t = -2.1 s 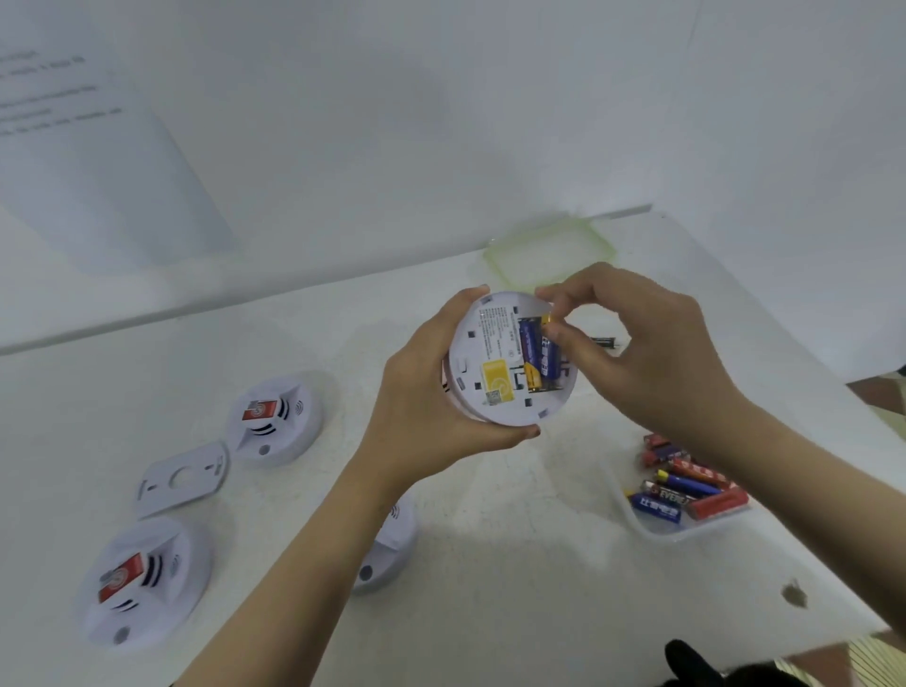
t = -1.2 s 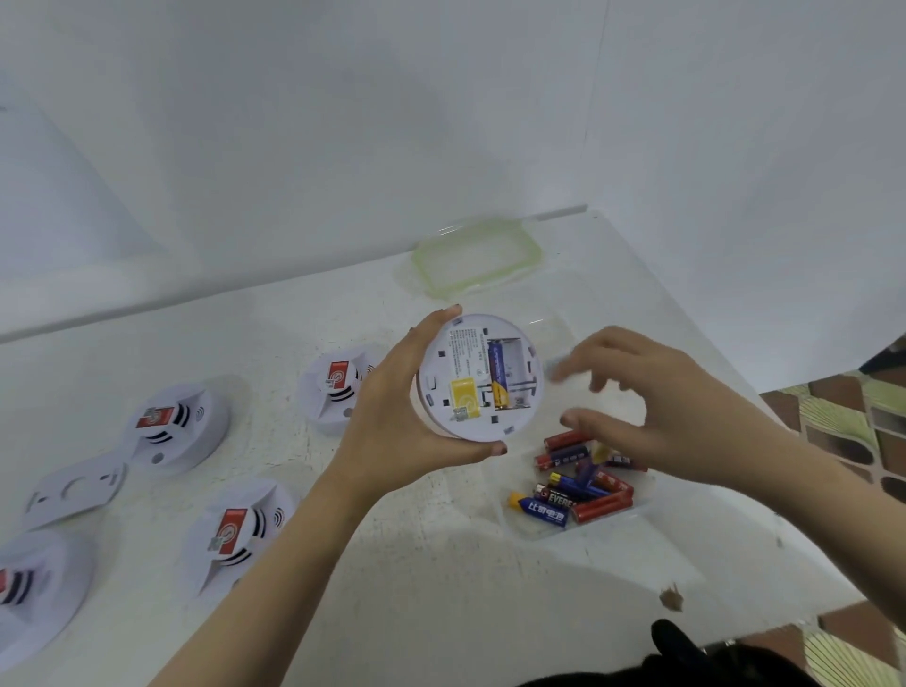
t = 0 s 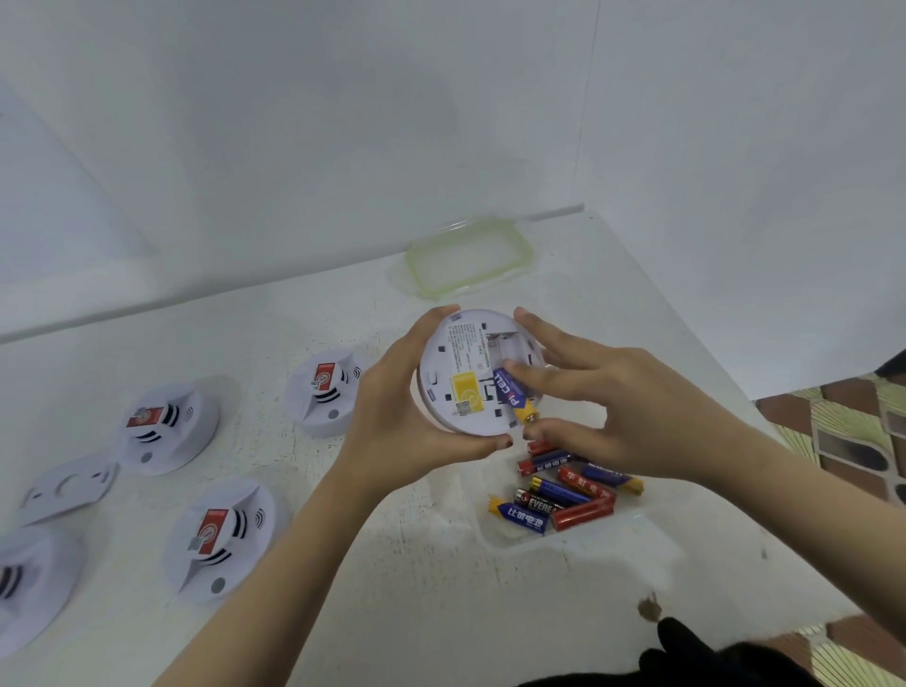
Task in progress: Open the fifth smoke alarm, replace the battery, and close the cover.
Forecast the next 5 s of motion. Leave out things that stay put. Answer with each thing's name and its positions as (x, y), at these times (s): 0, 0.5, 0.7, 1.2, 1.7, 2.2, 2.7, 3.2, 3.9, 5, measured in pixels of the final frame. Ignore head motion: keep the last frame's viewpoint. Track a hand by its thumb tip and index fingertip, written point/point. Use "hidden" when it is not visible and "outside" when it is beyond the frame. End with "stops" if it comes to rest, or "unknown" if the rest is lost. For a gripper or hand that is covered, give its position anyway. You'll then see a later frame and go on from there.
white round smoke alarm: (480, 371) (457, 360) (431, 343) (421, 311) (416, 313) (413, 318) (432, 316) (439, 329) (423, 320) (417, 319)
blue and yellow battery: (512, 392) (554, 418) (551, 469) (544, 463) stops
black Eveready battery: (518, 353) (518, 353) (518, 353) (494, 345) (494, 354) (490, 339) (468, 296) (477, 326) (456, 308) (445, 308)
left hand: (510, 439)/(471, 310) (495, 423)/(444, 313) (468, 395)/(411, 297) (462, 358)/(397, 270) (453, 357)/(394, 274) (452, 361)/(392, 278) (466, 365)/(409, 268) (475, 383)/(416, 280) (458, 365)/(398, 272) (454, 365)/(394, 274)
right hand: (525, 430)/(497, 373) (548, 416)/(553, 428) (540, 443)/(555, 452) (504, 342)/(501, 336) (512, 341)/(506, 338) (498, 332)/(493, 327) (470, 280)/(463, 267) (473, 294)/(460, 283) (477, 306)/(452, 265) (494, 299)/(498, 297)

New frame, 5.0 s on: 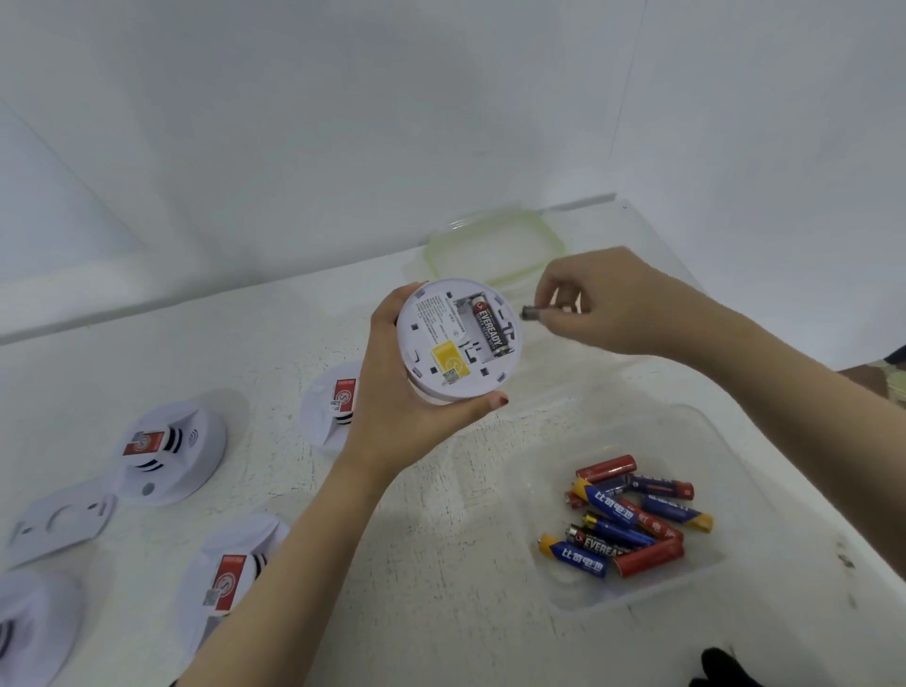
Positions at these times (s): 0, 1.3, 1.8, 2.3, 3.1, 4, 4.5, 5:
white round smoke alarm: (459, 339) (298, 421) outside outside outside outside outside outside
black Eveready battery: (490, 324) (341, 389) outside outside outside hidden hidden hidden
black Eveready battery: (545, 312) (320, 405) outside outside outside hidden hidden hidden
white smoke alarm cover plate: (62, 518) (62, 518) (63, 518) (64, 517) outside outside stops
left hand: (502, 392)/(431, 286) (375, 497)/(245, 365) (87, 619)/outside outside outside outside outside outside
right hand: (540, 310)/(543, 308) (337, 433)/(318, 328) (26, 552)/outside (27, 532)/(31, 488) outside outside outside outside

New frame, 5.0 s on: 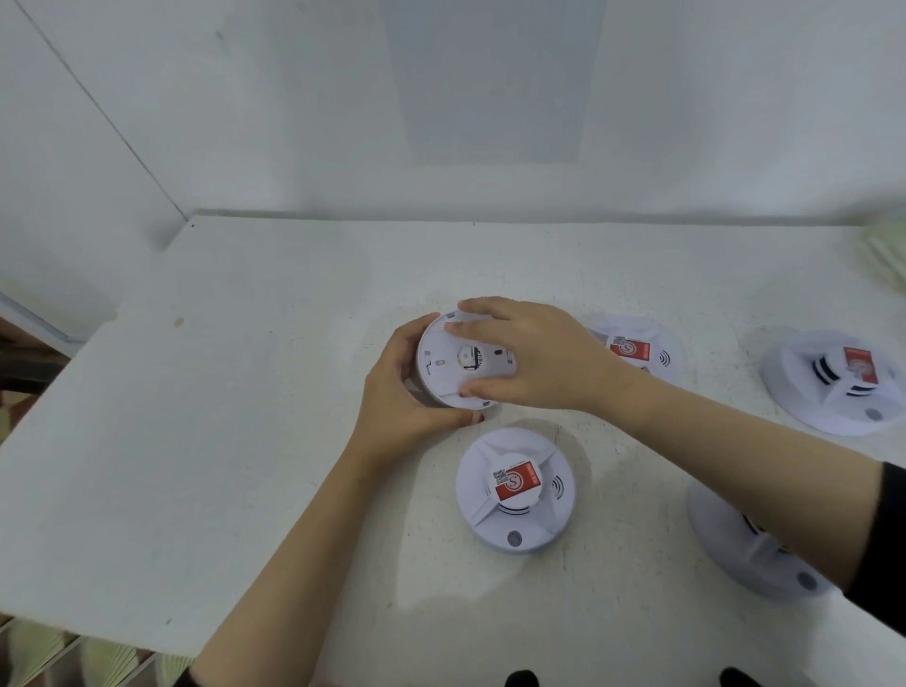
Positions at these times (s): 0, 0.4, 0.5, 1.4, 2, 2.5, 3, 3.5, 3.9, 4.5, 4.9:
white round smoke alarm: (462, 361) (461, 359) (461, 360) (464, 359) (464, 342) (466, 349) (468, 350) (468, 350) (466, 350) stops
left hand: (484, 414)/(442, 320) (486, 411)/(441, 323) (483, 409)/(440, 326) (496, 413)/(439, 317) (488, 397)/(437, 317) (483, 397)/(455, 323) (486, 391)/(457, 322) (486, 391)/(455, 320) (482, 391)/(457, 325) (475, 396)/(446, 311) (476, 399)/(441, 310)
right hand: (463, 390)/(450, 328) (461, 391)/(465, 326) (460, 393)/(468, 329) (438, 386)/(456, 309) (489, 341)/(468, 293) (472, 395)/(469, 303) (473, 396)/(472, 306) (472, 398)/(473, 305) (472, 396)/(468, 305) (483, 370)/(471, 301) (483, 371)/(471, 301)

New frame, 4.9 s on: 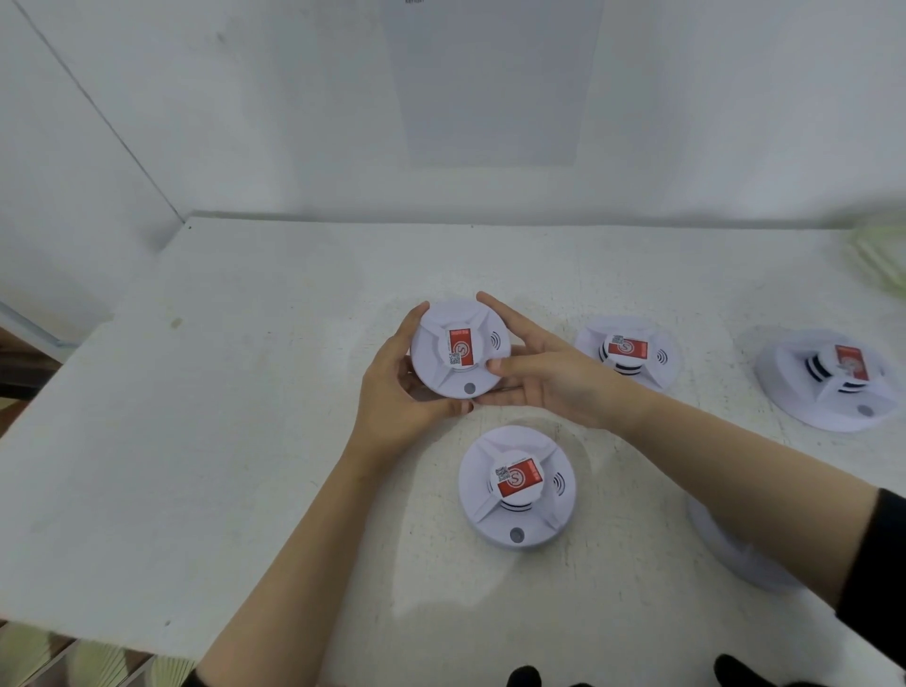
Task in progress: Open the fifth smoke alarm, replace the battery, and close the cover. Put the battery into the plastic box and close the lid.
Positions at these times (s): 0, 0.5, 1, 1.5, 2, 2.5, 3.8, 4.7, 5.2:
clear lid with green rim: (881, 252) (881, 252) (881, 252) (881, 252) (881, 252) (881, 252) (881, 252) (881, 252) outside
left hand: (477, 397)/(443, 309) (476, 396)/(442, 307) (475, 394)/(446, 310) (478, 393)/(439, 308) (482, 405)/(422, 312) (473, 398)/(425, 319) (487, 402)/(444, 341) outside outside
right hand: (484, 369)/(472, 301) (484, 370)/(472, 303) (483, 369)/(473, 304) (483, 370)/(473, 304) (483, 369)/(473, 306) (481, 368)/(475, 304) (494, 365)/(494, 342) outside outside

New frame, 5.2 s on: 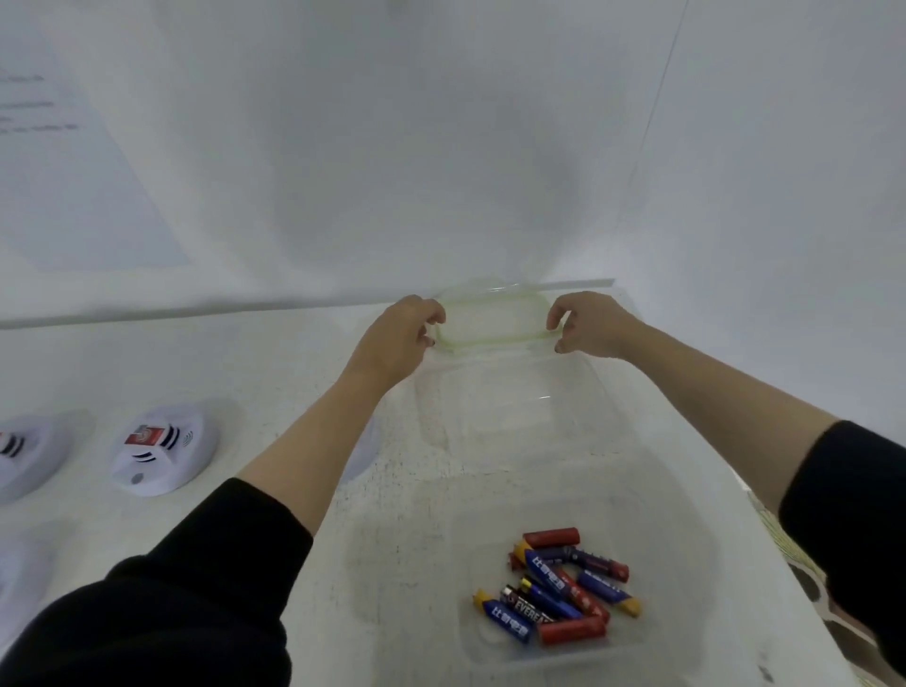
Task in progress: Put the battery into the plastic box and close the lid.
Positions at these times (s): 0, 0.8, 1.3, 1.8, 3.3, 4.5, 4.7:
clear lid with green rim: (494, 317) (515, 349) (514, 393) (523, 390) (493, 375) stops
empty clear plastic box: (507, 401) (507, 401) (507, 401) (527, 414) (494, 398) stops
left hand: (418, 336)/(436, 323) (430, 329)/(421, 343) (441, 371)/(431, 387) (522, 423)/(505, 344) (510, 442)/(487, 363) (460, 412)/(480, 339) (451, 400)/(483, 347)
right hand: (558, 349)/(552, 333) (598, 308)/(599, 317) (587, 377)/(586, 361) (557, 430)/(546, 348) (525, 436)/(514, 383) (561, 410)/(526, 372) (550, 422)/(526, 379)

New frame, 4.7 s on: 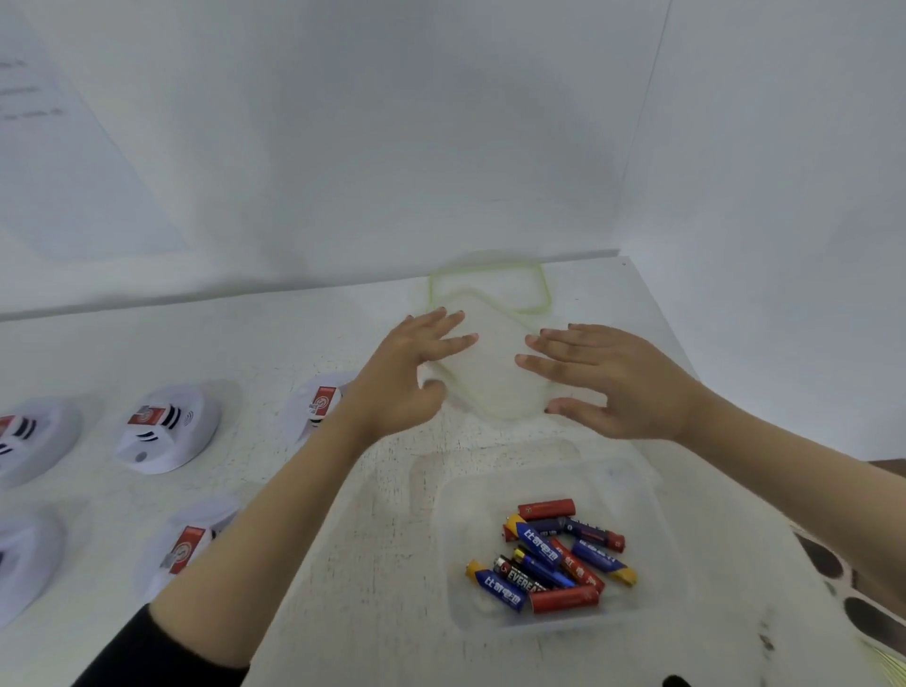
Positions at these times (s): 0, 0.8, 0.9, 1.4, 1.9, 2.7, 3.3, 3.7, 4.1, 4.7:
clear lid with green rim: (494, 354) (490, 352) (495, 349) (512, 358) stops
clear lid with green rim: (488, 285) (488, 285) (488, 285) (488, 285) (497, 277) (537, 379) (532, 572) (521, 633) outside outside
empty clear plastic box: (494, 374) (490, 373) (495, 370) (512, 378) stops
left hand: (443, 375)/(475, 320) (472, 332)/(463, 311) (450, 328)/(437, 297) (454, 331)/(447, 310) (437, 310)/(433, 295) (425, 354)/(421, 347) (451, 530)/(433, 518) (443, 567)/(426, 545) outside/(512, 544) (513, 675)/(512, 549)
right hand: (544, 395)/(520, 352) (545, 384)/(524, 359) (579, 361)/(542, 341) (578, 307)/(554, 291) (547, 281)/(561, 276) (624, 332)/(603, 316) (647, 478)/(627, 443) (648, 510)/(623, 473) (578, 615)/(579, 498) outside/(546, 564)

